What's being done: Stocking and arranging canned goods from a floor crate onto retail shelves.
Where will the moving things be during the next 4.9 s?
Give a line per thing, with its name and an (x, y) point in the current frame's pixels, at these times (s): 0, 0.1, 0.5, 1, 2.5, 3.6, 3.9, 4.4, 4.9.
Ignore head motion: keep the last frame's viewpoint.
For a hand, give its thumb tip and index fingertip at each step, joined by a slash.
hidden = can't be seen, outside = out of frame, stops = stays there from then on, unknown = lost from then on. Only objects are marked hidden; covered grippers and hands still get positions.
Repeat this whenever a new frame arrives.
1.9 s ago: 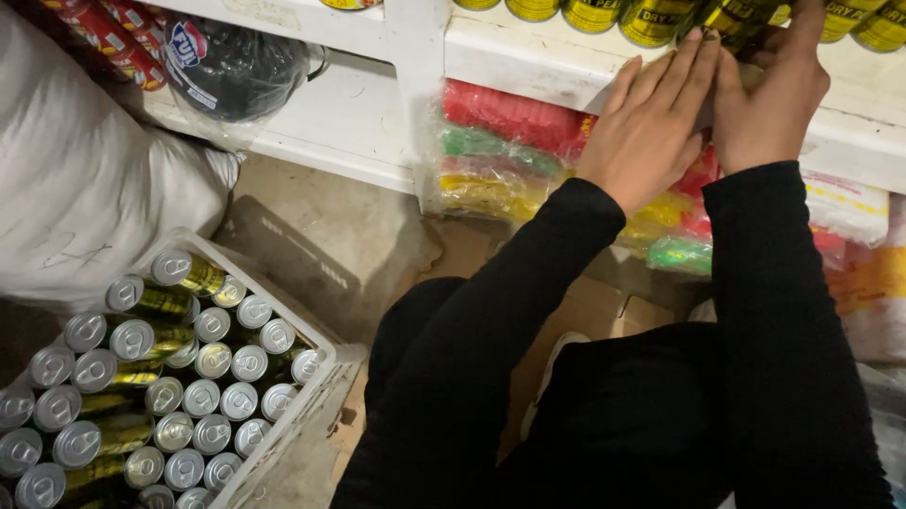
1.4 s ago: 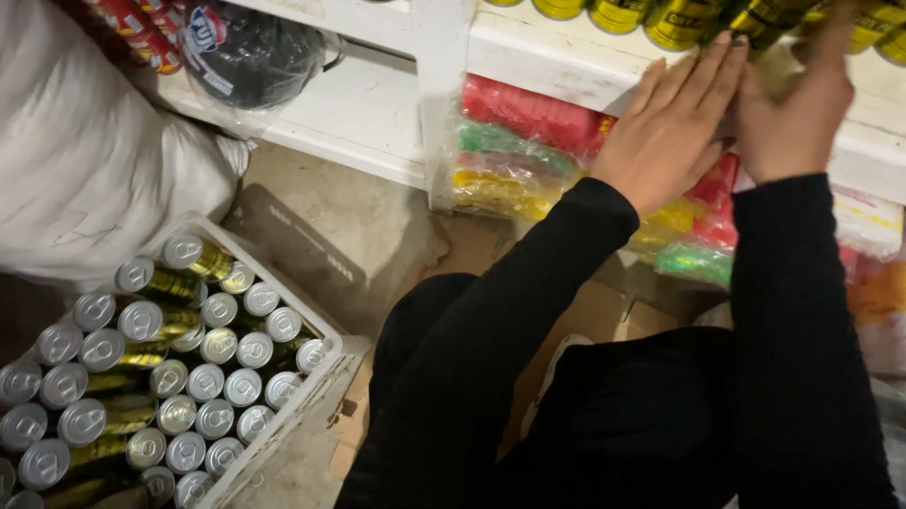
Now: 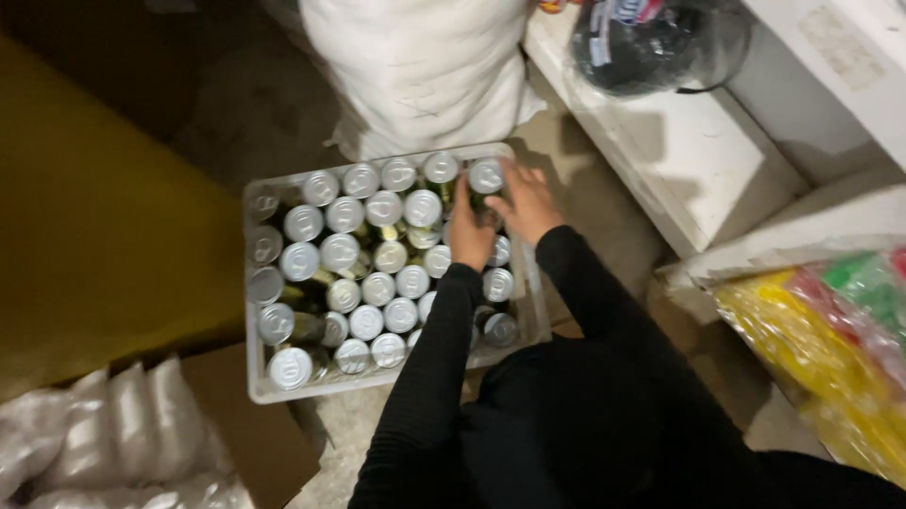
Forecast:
gold dry peas can: (486, 184) (486, 186) (698, 124) outside outside outside stops
left hand: (491, 212)/(461, 175) (495, 208)/(464, 175) (696, 178)/(657, 103) outside outside outside (827, 264)/(840, 235) (462, 245)/(448, 226) (443, 247)/(406, 217)
right hand: (491, 201)/(504, 153) (490, 200)/(507, 157) (704, 188)/(745, 126) outside outside outside outside (500, 237)/(497, 207) (450, 232)/(445, 192)

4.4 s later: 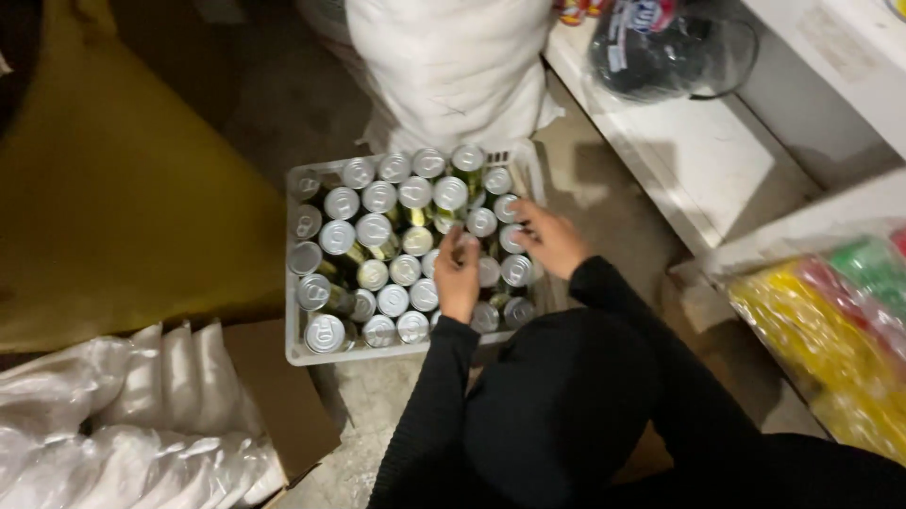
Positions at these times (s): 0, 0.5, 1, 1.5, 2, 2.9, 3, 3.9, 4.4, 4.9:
gold dry peas can: (452, 198) (449, 213) (606, 184) outside outside outside outside outside outside outside
left hand: (480, 242)/(468, 225) (462, 242)/(429, 212) (600, 213)/(563, 150) outside outside outside outside outside outside outside
right hand: (516, 234)/(515, 205) (469, 231)/(466, 194) (645, 180)/(635, 157) outside outside outside outside outside outside outside

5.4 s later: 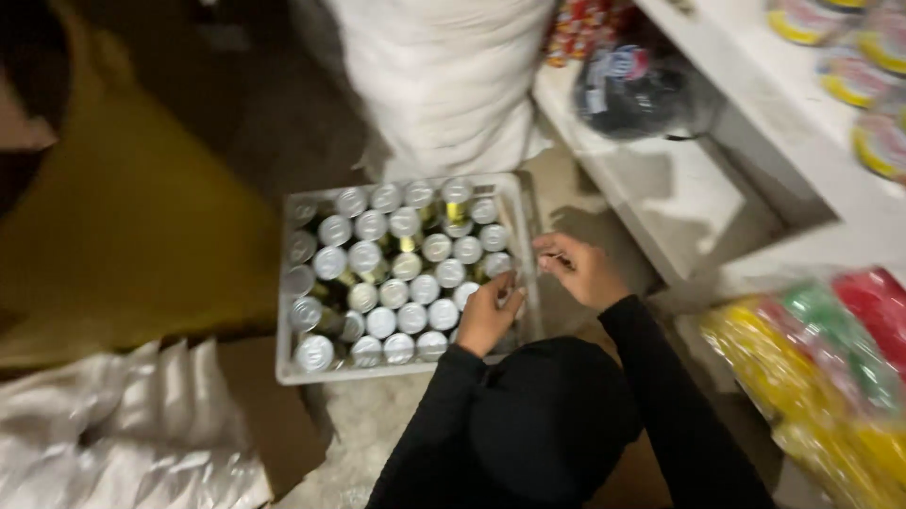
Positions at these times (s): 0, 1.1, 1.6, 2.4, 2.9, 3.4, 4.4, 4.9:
gold dry peas can: (456, 199) (500, 211) outside outside outside outside outside outside
left hand: (524, 290)/(513, 272) (505, 244)/(474, 199) outside/(895, 255) outside outside outside outside outside
right hand: (547, 257)/(540, 240) (522, 216)/(521, 202) (872, 345)/(899, 298) outside outside outside outside outside

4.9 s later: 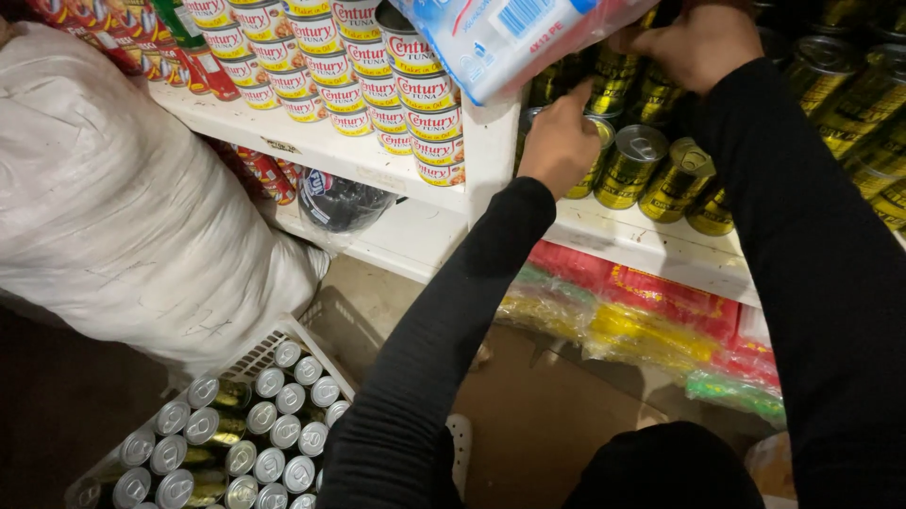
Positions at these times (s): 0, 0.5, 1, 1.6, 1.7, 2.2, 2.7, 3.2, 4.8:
gold dry peas can: (614, 75) (607, 81) (606, 81) (636, 90) stops
gold dry peas can: (217, 427) (217, 427) (217, 427) (217, 427) (217, 427) (217, 427) (217, 427) (229, 473) (774, 86)
left hand: (586, 124)/(589, 79) (587, 125)/(585, 90) (587, 125)/(583, 99) (580, 129)/(577, 92) (572, 156)/(575, 110) (352, 411)/(345, 378) (289, 492)/(277, 484) (251, 491)/(213, 491) (737, 204)/(733, 116)
right hand: (623, 47)/(650, 21) (619, 52)/(631, 27) (622, 54)/(629, 33) (677, 31)/(665, 21) (695, 35)/(694, 18) (428, 351)/(426, 328) (299, 444)/(287, 431) (260, 471)/(208, 451) (772, 110)/(816, 63)

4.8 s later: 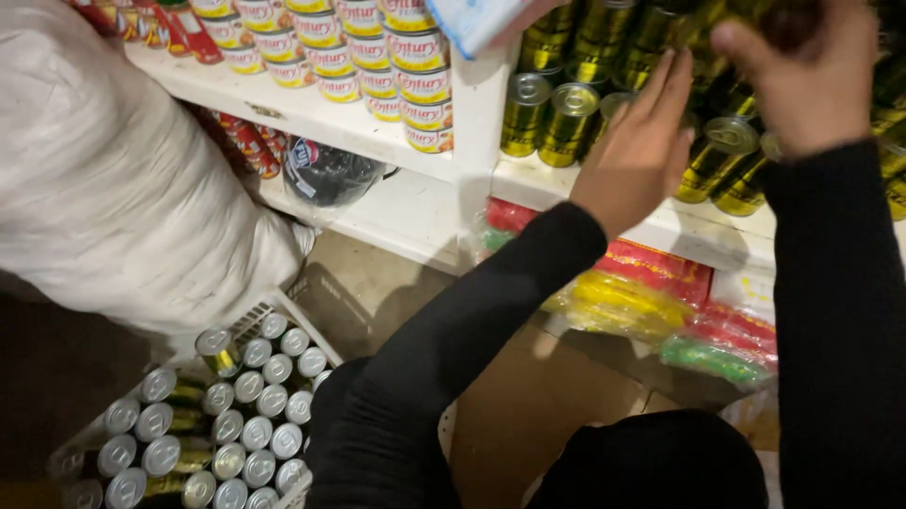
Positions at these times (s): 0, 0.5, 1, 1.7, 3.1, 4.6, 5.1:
gold dry peas can: (725, 21) (696, 18) (685, 23) hidden hidden (689, 24) (689, 24)
gold dry peas can: (218, 352) (218, 352) (218, 352) (218, 352) (263, 369) (765, 19) (763, 17)
left hand: (690, 134)/(684, 46) (676, 74)/outside (683, 75)/outside (611, 221)/(609, 143) (277, 372)/(273, 361) (727, 59)/outside (741, 59)/outside

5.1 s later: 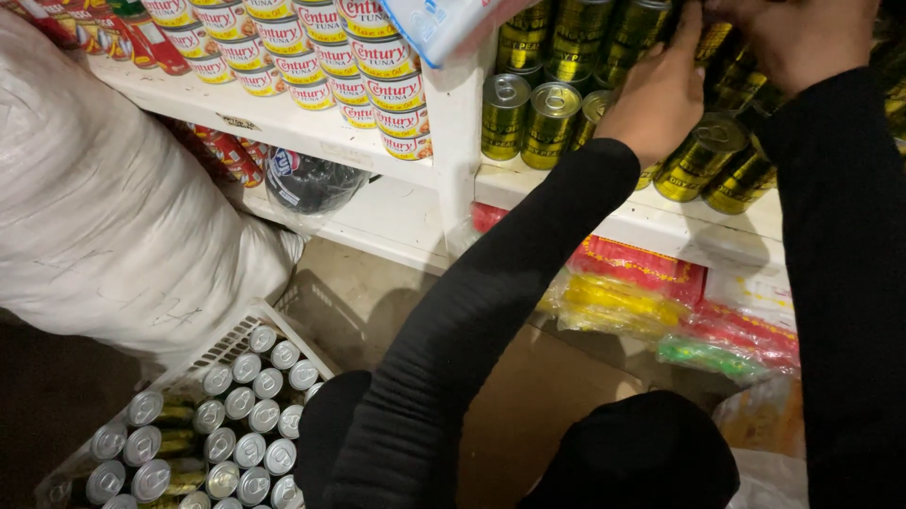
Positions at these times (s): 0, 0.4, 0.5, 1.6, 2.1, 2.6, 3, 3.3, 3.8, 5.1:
gold dry peas can: (166, 481) (166, 481) (166, 481) (166, 481) outside (206, 436) (417, 275) (726, 131) (776, 22) (783, 51)
left hand: (699, 74)/outside (691, 126)/(681, 40) (656, 187)/(653, 101) outside outside (231, 466)/(169, 470) (411, 362)/(364, 315) (669, 239)/(650, 161) (758, 56)/outside (674, 253)/(674, 151)
right hand: (737, 12)/outside (758, 41)/(768, 30) (752, 94)/(763, 73) (226, 500)/(197, 494) outside/(193, 508) (265, 416)/(250, 390) (451, 312)/(444, 259) (696, 198)/(704, 146) outside (772, 132)/(792, 103)

